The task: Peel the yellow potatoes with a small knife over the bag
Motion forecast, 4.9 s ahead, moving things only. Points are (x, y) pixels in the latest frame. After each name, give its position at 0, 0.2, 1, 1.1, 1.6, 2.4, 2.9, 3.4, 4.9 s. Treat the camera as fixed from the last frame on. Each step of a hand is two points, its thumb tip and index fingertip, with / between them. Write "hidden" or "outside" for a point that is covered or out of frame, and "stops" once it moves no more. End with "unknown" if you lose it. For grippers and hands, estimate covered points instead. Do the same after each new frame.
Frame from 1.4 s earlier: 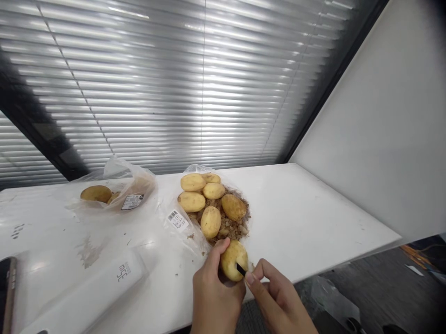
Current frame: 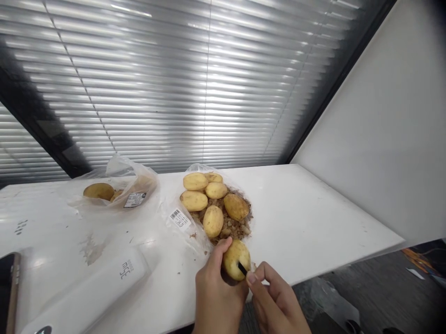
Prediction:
small dark-bladed knife: (245, 272) (246, 269) (244, 266) (244, 266) (244, 267) (243, 262) (244, 262) (243, 262) (246, 269)
right hand: (249, 268)/(255, 293) (249, 269)/(256, 292) (250, 268)/(251, 290) (251, 266)/(251, 288) (249, 265)/(250, 288) (244, 262)/(248, 283) (245, 257)/(252, 278) (246, 257)/(249, 278) (248, 261)/(255, 281)

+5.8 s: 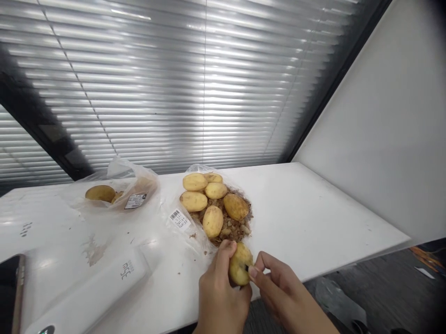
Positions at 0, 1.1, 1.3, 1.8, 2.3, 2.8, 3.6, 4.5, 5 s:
right hand: (244, 261)/(255, 282) (246, 268)/(256, 290) (249, 268)/(259, 291) (246, 265)/(254, 288) (239, 266)/(253, 284) (249, 262)/(262, 281) (250, 261)/(259, 277) (250, 261)/(254, 283) (252, 262)/(254, 285)

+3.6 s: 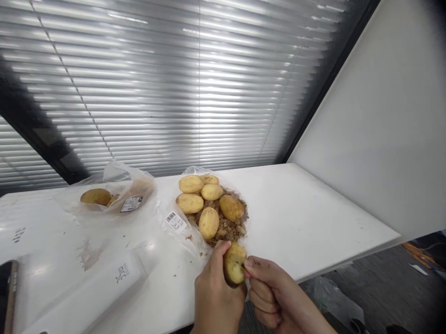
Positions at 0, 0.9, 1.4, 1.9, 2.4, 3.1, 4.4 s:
left hand: (234, 269)/(227, 245) (237, 267)/(226, 245) (237, 268)/(225, 245) (239, 269)/(224, 245) (236, 269)/(223, 245) (233, 274)/(228, 247) (232, 279)/(228, 244)
right hand: (245, 261)/(254, 277) (245, 261)/(250, 284) (247, 263)/(251, 286) (246, 266)/(250, 289) (247, 265)/(252, 288) (244, 252)/(253, 275) (245, 256)/(261, 275)

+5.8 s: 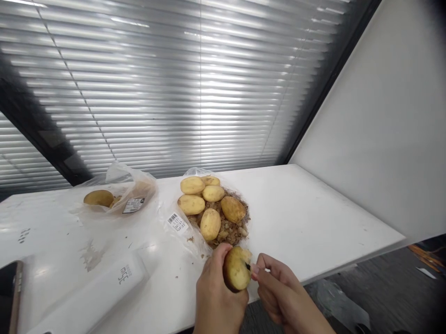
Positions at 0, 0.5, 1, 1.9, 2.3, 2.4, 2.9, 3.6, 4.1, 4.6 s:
small dark-bladed knife: (249, 268) (248, 264) (248, 265) (245, 262) (245, 262) (244, 259) (246, 259) (245, 259) (242, 244) (262, 234)
left hand: (232, 279)/(228, 247) (234, 276)/(229, 248) (234, 278)/(229, 249) (234, 276)/(228, 249) (233, 277)/(228, 248) (233, 278)/(229, 248) (232, 277)/(230, 247) (233, 275)/(230, 246) (233, 277)/(228, 244) (242, 285)/(221, 245)
right hand: (250, 261)/(262, 282) (251, 259)/(262, 282) (248, 259)/(260, 280) (245, 255)/(257, 277) (243, 255)/(256, 275) (242, 253)/(256, 272) (242, 253)/(254, 270) (240, 253)/(253, 269) (239, 242)/(253, 251) (262, 233)/(264, 245)

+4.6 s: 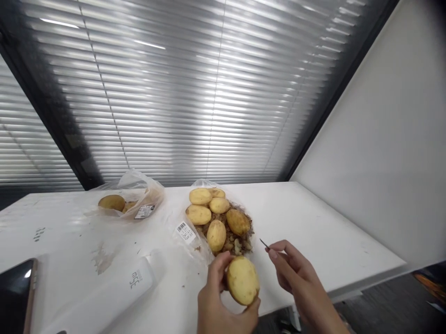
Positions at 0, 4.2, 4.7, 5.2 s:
partly peeled yellow potato: (242, 280) (216, 301) stops
small dark-bladed knife: (267, 247) hidden hidden (235, 294)
left hand: (247, 297)/(227, 256) (215, 281)/(225, 287) (219, 281)/(227, 290) (218, 279)/(225, 283)

